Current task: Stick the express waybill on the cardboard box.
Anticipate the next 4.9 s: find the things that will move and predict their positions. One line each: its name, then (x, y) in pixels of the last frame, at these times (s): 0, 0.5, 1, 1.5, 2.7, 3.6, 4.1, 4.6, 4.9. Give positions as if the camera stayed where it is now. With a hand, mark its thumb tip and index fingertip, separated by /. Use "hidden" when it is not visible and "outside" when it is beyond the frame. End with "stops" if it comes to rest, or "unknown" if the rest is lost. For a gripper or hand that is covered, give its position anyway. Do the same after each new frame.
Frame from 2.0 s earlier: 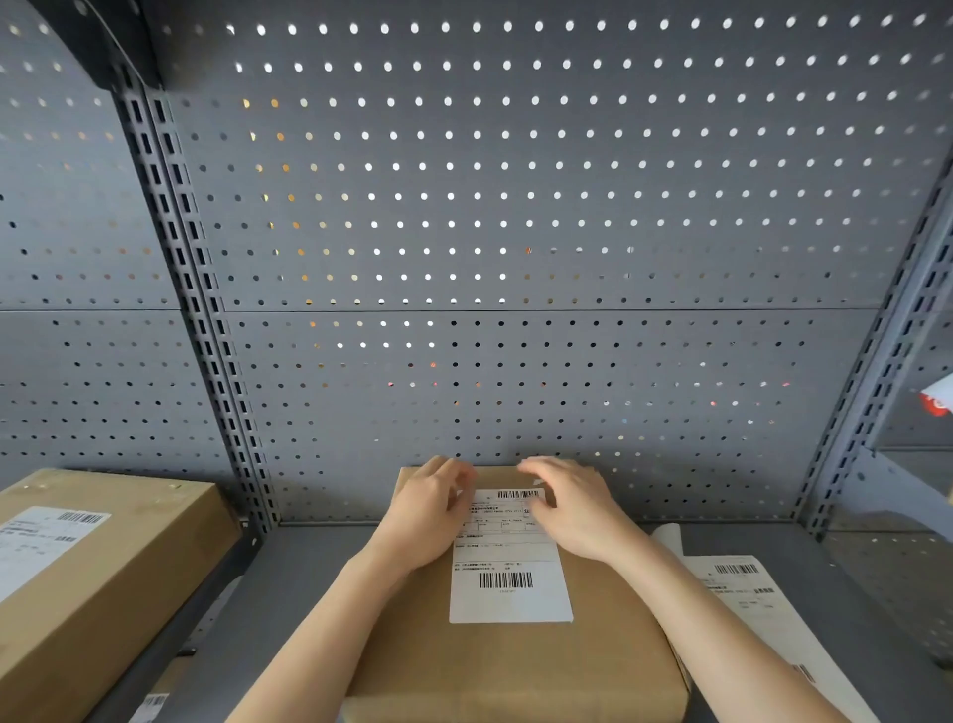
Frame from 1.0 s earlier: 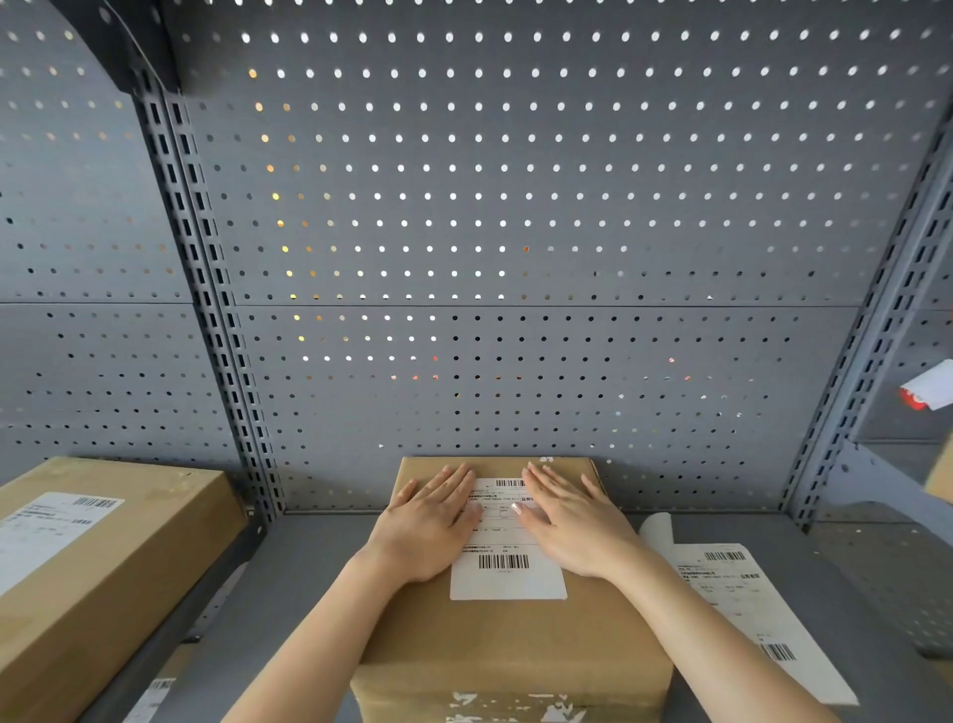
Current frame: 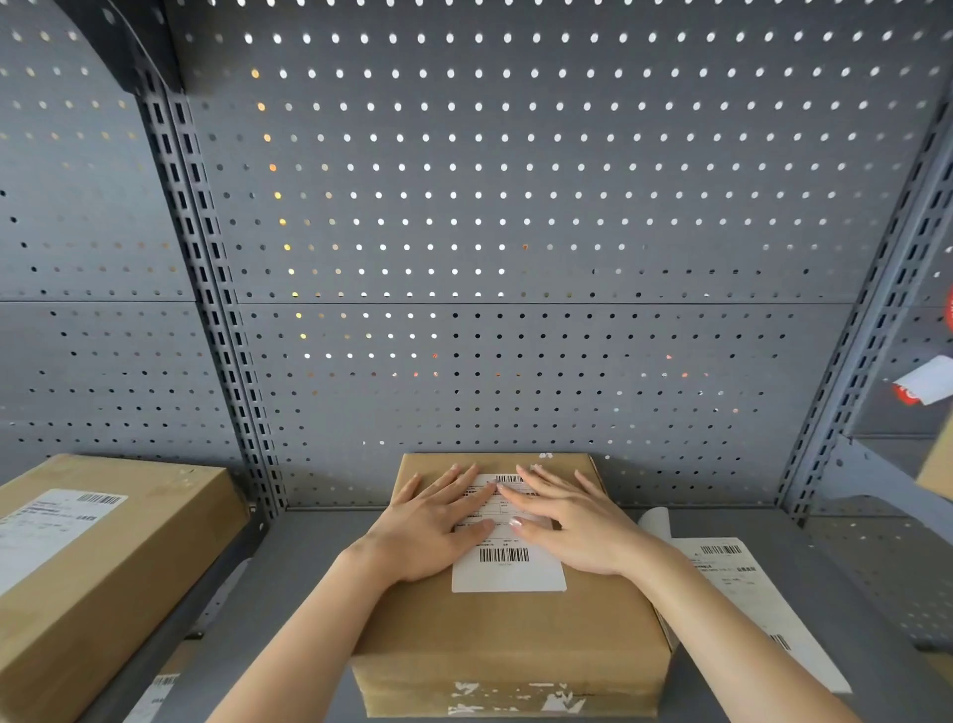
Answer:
left hand: (489, 520)/(497, 478) (489, 512)/(497, 480) (496, 535)/(500, 483) (494, 534)/(499, 486) (501, 558)/(500, 501) (509, 602)/(500, 531) (509, 610)/(505, 539) (505, 644)/(508, 539) (502, 644)/(499, 545)
right hand: (513, 521)/(495, 484) (514, 518)/(503, 480) (503, 545)/(499, 487) (504, 546)/(501, 489) (511, 570)/(494, 515) (515, 624)/(498, 551) (507, 633)/(496, 553) (514, 653)/(497, 557) (514, 653)/(499, 553)

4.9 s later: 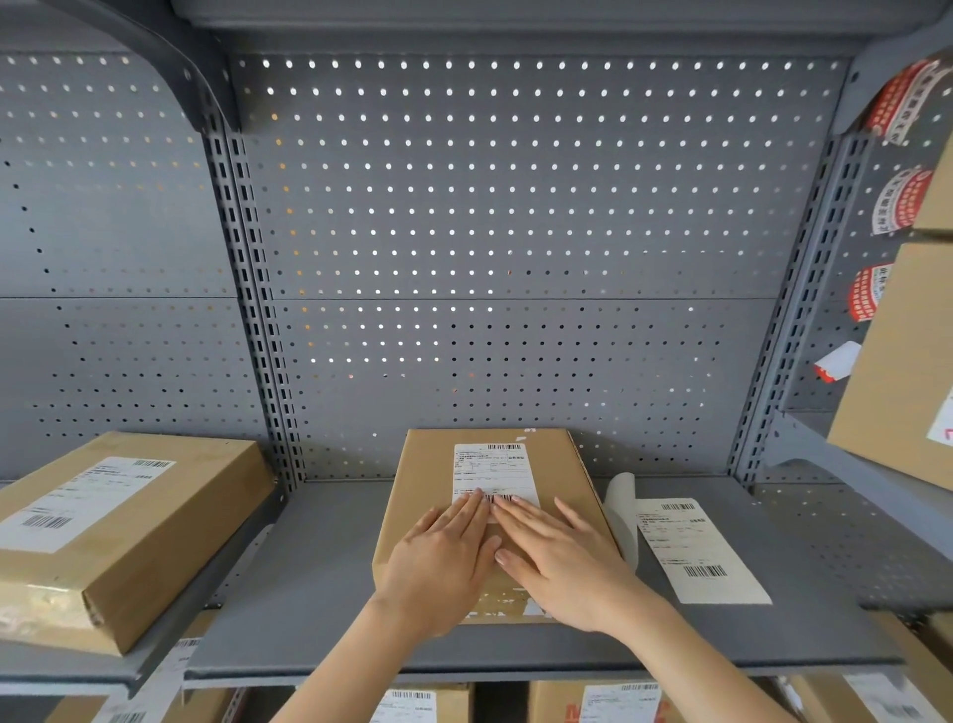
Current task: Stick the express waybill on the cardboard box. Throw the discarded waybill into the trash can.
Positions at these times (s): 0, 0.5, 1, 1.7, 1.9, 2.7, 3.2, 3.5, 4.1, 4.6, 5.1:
curled white waybill backing paper: (621, 514) (621, 514) (621, 514) (621, 514) (621, 514) (624, 521) (622, 517) (622, 481) (556, 445) (465, 468) (220, 576)
left hand: (490, 540)/(489, 488) (490, 543)/(456, 474) (498, 541)/(454, 477) (561, 487)/(535, 463) (591, 479)/(581, 464) (605, 474)/(601, 462) (605, 472)/(600, 458) (601, 470)/(593, 443) (547, 459)/(534, 403) (432, 483)/(436, 462) (187, 574)/(190, 546)
right hand: (499, 551)/(489, 491) (508, 550)/(518, 485) (510, 551)/(526, 485) (589, 488)/(591, 460) (627, 479)/(624, 457) (614, 521)/(659, 529) (640, 507)/(654, 518) (647, 487)/(661, 493) (586, 438)/(586, 439) (494, 457)/(492, 452) (275, 529)/(272, 527)

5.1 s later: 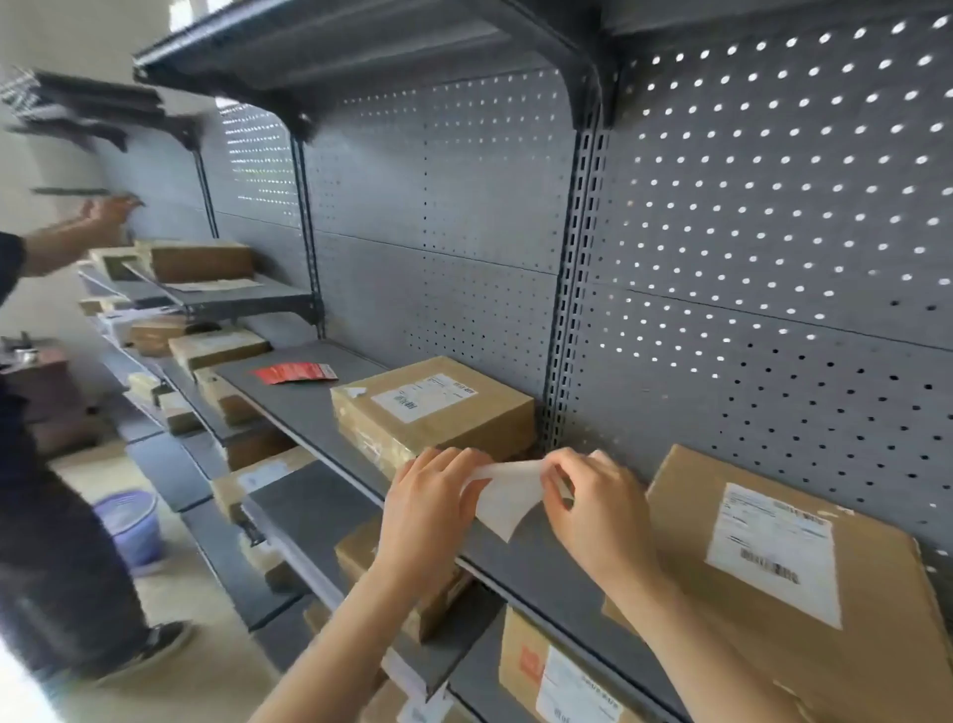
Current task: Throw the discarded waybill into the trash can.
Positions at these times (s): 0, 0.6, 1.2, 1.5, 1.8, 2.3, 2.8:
curled white waybill backing paper: (508, 495) (274, 615) (259, 715) outside outside outside outside
left hand: (483, 481)/(490, 462) (280, 616)/(277, 580) outside/(255, 695) outside outside outside outside
right hand: (548, 479)/(547, 477) (340, 567)/(339, 564) (313, 670)/(311, 671) outside outside outside outside

